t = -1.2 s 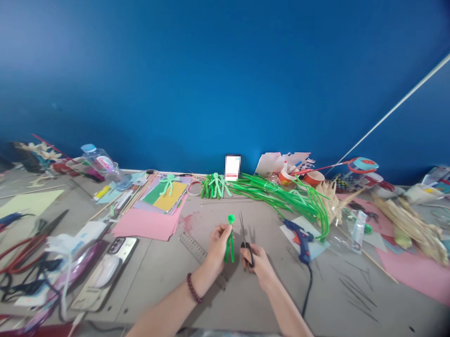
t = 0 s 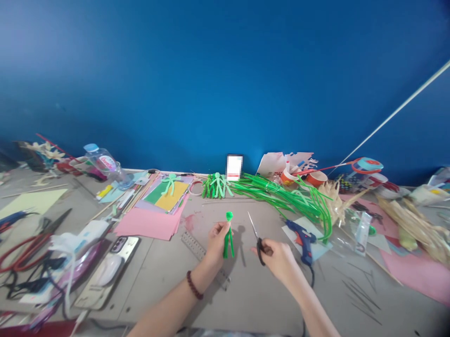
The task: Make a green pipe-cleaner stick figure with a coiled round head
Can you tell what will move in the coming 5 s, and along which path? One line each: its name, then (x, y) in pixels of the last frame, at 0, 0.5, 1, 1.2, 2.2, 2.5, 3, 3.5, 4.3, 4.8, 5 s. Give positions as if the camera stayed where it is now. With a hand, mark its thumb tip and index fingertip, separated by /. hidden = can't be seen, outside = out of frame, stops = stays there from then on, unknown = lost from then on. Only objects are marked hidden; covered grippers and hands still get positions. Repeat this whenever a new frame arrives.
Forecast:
black-handled scissors: (257, 240) (251, 229) (245, 233) stops
left hand: (231, 222)/(228, 229) (230, 222)/(226, 229) (230, 223)/(228, 229) (231, 223)/(228, 229) (229, 222)/(227, 227) (229, 222)/(228, 226) (230, 222)/(228, 225) (233, 223)/(231, 223) (233, 222)/(233, 225) (236, 225)/(240, 224) (237, 225)/(238, 225)
right hand: (253, 248)/(262, 257) (256, 237)/(259, 239) (240, 228)/(241, 225) (239, 223)/(239, 226) (246, 215)/(245, 217) (241, 221)/(241, 224) (240, 220)/(241, 219) (246, 217)/(247, 221) (269, 225)/(268, 223) (305, 243)/(311, 250) (300, 242)/(308, 250)

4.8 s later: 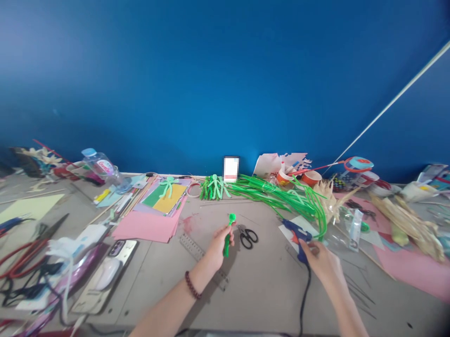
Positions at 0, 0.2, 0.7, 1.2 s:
left hand: (233, 225)/(237, 224) (233, 225)/(235, 225) (234, 225)/(231, 231) (232, 225)/(230, 231)

